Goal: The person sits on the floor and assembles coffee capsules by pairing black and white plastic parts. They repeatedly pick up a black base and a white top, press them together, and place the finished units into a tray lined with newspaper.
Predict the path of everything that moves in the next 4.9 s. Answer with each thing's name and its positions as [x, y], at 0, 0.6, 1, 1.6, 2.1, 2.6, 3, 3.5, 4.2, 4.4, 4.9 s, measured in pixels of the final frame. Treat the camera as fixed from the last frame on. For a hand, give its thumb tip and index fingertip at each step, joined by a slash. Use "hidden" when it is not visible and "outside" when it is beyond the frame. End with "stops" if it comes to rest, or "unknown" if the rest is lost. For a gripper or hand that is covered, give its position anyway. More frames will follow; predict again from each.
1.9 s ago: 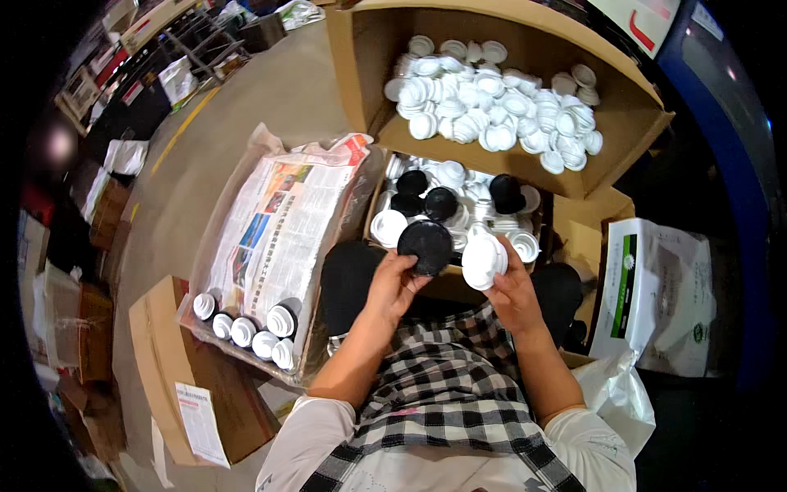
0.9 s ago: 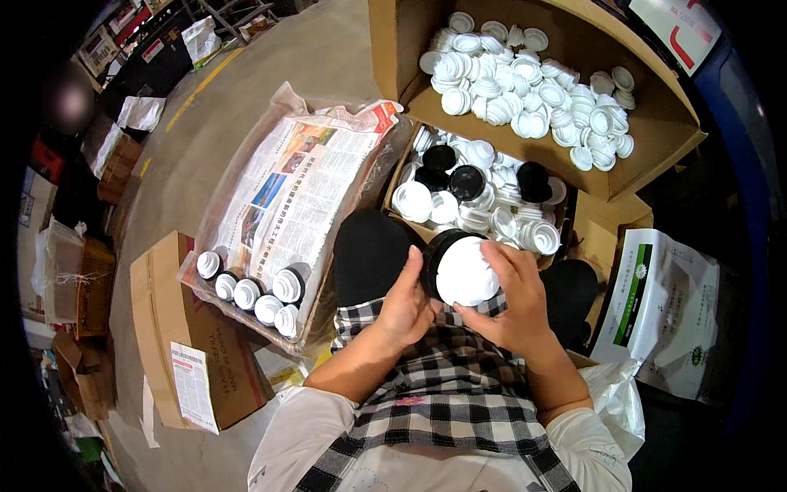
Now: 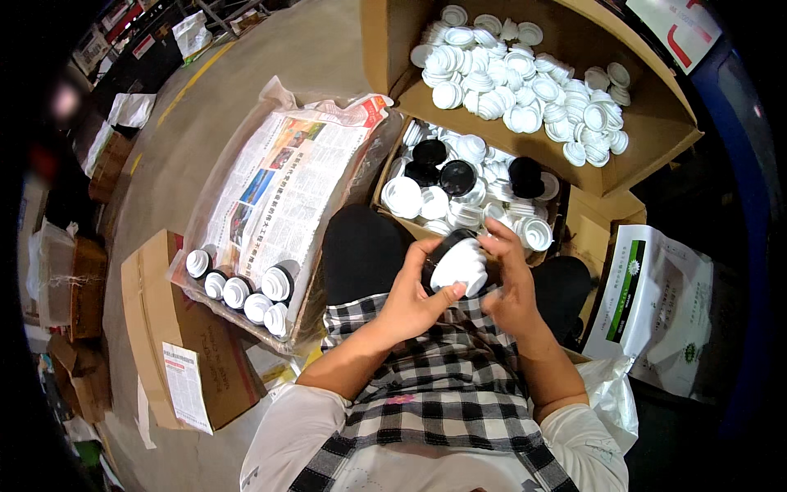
black round lid: [450, 250] [456, 211] [373, 237] [250, 271] [253, 265] stops
white stepped plastic insert: [460, 268] [456, 224] [381, 239] [251, 270] stops
black round lid: [429, 153] [429, 153] [429, 153] [429, 153] [429, 153] [427, 157] [417, 168] [416, 213] [410, 267] [409, 265] [408, 259]
white stepped plastic insert: [471, 148] [471, 148] [471, 148] [471, 148] [471, 148] [469, 147] [479, 150] [488, 195] [444, 274] [433, 279] [430, 276]
left hand: [463, 284]/[450, 244] [430, 196]/[446, 212] [366, 240]/[352, 220] [239, 269]/[237, 258] [392, 170]/[388, 161] [422, 165]/[418, 147] [383, 163]/[408, 163] [372, 205]/[421, 195] [380, 252]/[422, 227] [388, 263]/[424, 225] [411, 283]/[421, 226]
right hand: [471, 297]/[478, 240] [479, 204]/[469, 212] [477, 207]/[452, 205] [486, 233]/[469, 238] [507, 203]/[500, 207] [467, 156]/[480, 141] [499, 147]/[477, 142] [505, 213]/[500, 165] [449, 306]/[482, 245] [439, 309]/[469, 253] [433, 309]/[466, 254]

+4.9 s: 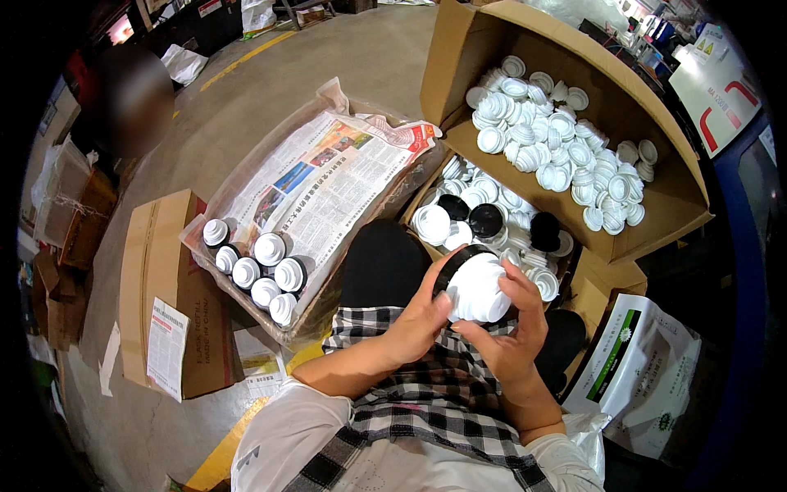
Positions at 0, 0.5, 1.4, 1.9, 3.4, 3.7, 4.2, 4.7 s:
black round lid: [462, 271] [478, 270] [300, 237] [318, 253] hidden [321, 251] stops
white stepped plastic insert: [478, 289] [487, 283] [306, 236] [323, 248] stops
black round lid: [451, 208] [451, 208] [451, 208] [451, 208] [462, 196] [508, 233] [500, 264] [504, 269]
white stepped plastic insert: hidden hidden hidden hidden [545, 231] [543, 249] [549, 282] [522, 286]
left hand: [450, 295]/[463, 250] [480, 302]/[473, 258] [303, 239]/[294, 224] [314, 242]/[321, 236] [453, 190]/[453, 179] [485, 217]/[491, 212] [465, 245]/[502, 244] [476, 277]/[495, 248]
right hand: [457, 326]/[501, 281] [523, 254]/[492, 245] [493, 271]/[478, 269] [495, 272]/[484, 273] [541, 251]/[556, 223] [535, 274]/[546, 238] [524, 306]/[563, 262] [488, 313]/[546, 271]

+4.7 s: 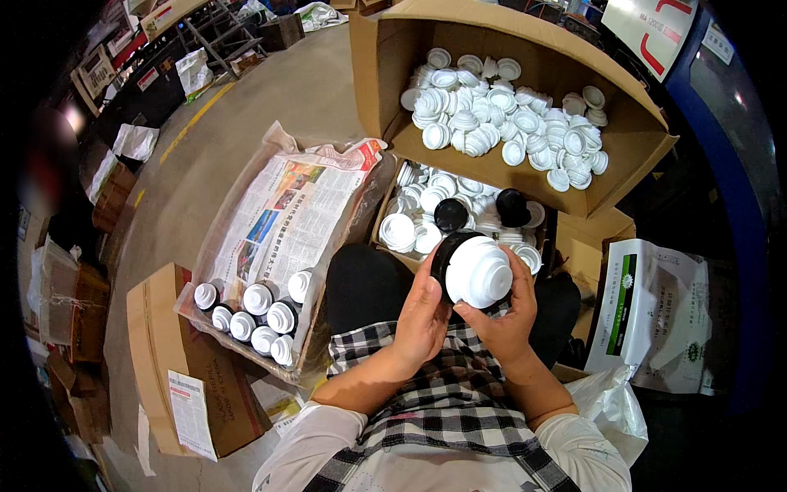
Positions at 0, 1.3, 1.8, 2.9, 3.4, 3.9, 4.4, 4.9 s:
black round lid: [457, 261] [455, 274] [226, 268] [235, 290] stops
white stepped plastic insert: [478, 272] [464, 282] [226, 265] [232, 290] stops
black round lid: [450, 214] [450, 214] [450, 214] [452, 217] [446, 223] [412, 276] [405, 263] [417, 288]
white stepped plastic insert: hidden hidden hidden hidden hidden [538, 176] [458, 233] [467, 261]
left hand: [430, 276]/[446, 243] [464, 290]/[453, 261] [228, 271]/[219, 271] [448, 230]/[450, 198] [438, 239]/[438, 227] [391, 269]/[399, 261] [366, 267]/[401, 249] [363, 277]/[413, 267]
right hand: [457, 306]/[503, 250] [488, 256]/[472, 251] [481, 260]/[469, 259] [528, 224]/[527, 224] [548, 176]/[557, 170] [536, 180]/[543, 169] [481, 221]/[454, 213] [472, 291]/[473, 233]

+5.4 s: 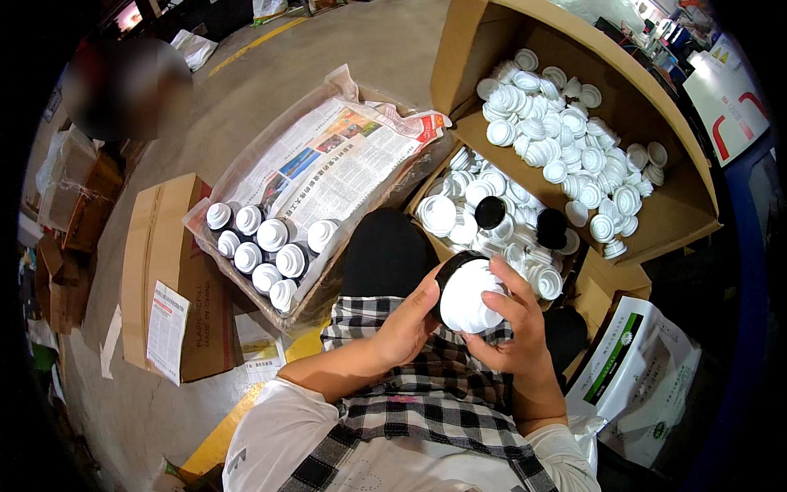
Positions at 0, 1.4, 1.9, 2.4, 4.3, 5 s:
black round lid: [460, 278] [481, 274] [456, 270] [234, 194] stops
white stepped plastic insert: [472, 296] [485, 291] [463, 279] [236, 189] stops
black round lid: [552, 224] [552, 224] [552, 224] [552, 224] [479, 264] [439, 278]
black round lid: [552, 237] [552, 237] [552, 237] [552, 237] [522, 259] [528, 250]
left hand: [432, 280]/[460, 261] [481, 311]/[476, 263] [464, 293]/[452, 258] [235, 187]/[223, 194] [484, 255]/[485, 243] [418, 257]/[448, 263]
right hand: [471, 330]/[486, 294] [526, 268]/[497, 250] [497, 257]/[474, 249] [506, 274]/[494, 272] [519, 249]/[522, 241] [596, 252]/[610, 241]

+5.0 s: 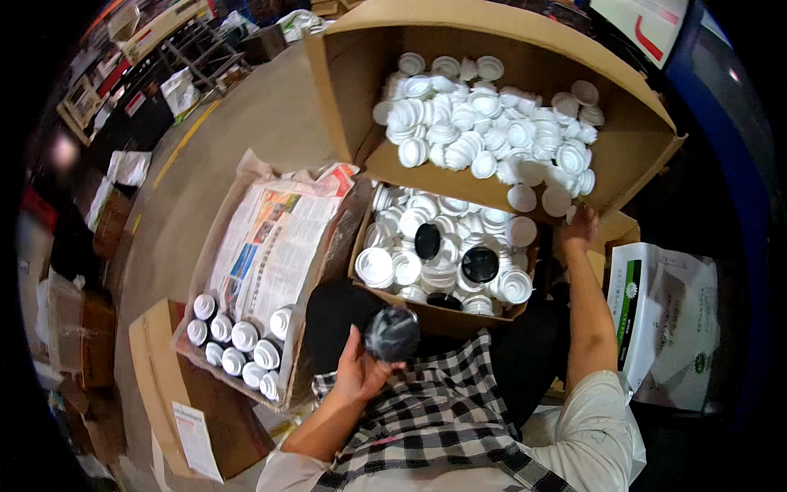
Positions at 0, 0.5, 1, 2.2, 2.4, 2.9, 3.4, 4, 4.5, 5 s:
black round lid: [391, 333] [397, 341] [384, 359] [383, 356] [404, 352] [399, 325] [401, 286] [260, 300] [264, 308] [265, 307]
white stepped plastic insert: [573, 215] [444, 325] [405, 378] [383, 381] [406, 370] [397, 343] [402, 298] [261, 297] [263, 307] [262, 307]
left hand: [357, 326]/[392, 319] [358, 336]/[397, 326] [345, 350]/[389, 339] [402, 392]/[384, 338] [419, 379]/[396, 336] [405, 340]/[394, 320] [396, 283]/[391, 285] [258, 285]/[251, 283] [258, 283]/[256, 278] [430, 247]/[446, 232]
right hand: [567, 226]/[578, 209] [486, 319]/[459, 282] [426, 397]/[434, 347] [404, 401]/[400, 355] [437, 327]/[408, 317] [430, 308]/[413, 309] [427, 268]/[419, 268] [451, 301]/[440, 305] [513, 260]/[510, 262] [518, 197]/[532, 182]

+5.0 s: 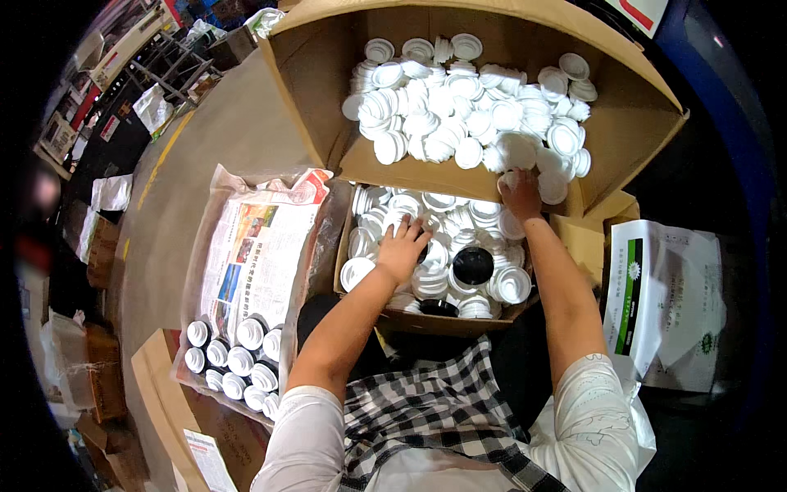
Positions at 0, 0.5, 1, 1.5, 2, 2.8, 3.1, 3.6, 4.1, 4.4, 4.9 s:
black round lid: [418, 246] [381, 276] [360, 356] [340, 410] [331, 430] [367, 423] [377, 387] [298, 352] [222, 329] [224, 330] [214, 340]
white stepped plastic insert: [510, 183] [491, 216] [419, 365] [326, 475] [316, 483] [346, 463] [369, 423] [296, 361] [220, 326] [220, 329] [211, 340]
black round lid: [472, 266] [472, 266] [472, 266] [472, 266] [472, 266] [472, 266] [472, 266] [472, 266] [472, 266] [472, 266] [455, 279]
left hand: [412, 251]/[428, 233] [367, 274]/[368, 261] [327, 343]/[367, 324] [335, 394]/[349, 348] [342, 415]/[358, 362] [414, 408]/[391, 368] [412, 334]/[409, 333] [341, 314]/[312, 296] [224, 318]/[215, 317] [215, 339]/[209, 332] [378, 316]/[364, 288]
right hand: [502, 184]/[515, 166] [511, 208]/[490, 200] [462, 344]/[463, 276] [387, 417]/[409, 397] [382, 425]/[403, 404] [440, 376]/[421, 347] [453, 339]/[440, 323] [438, 279]/[421, 264] [471, 301]/[457, 303] [487, 283]/[481, 286] [469, 271]/[476, 265]

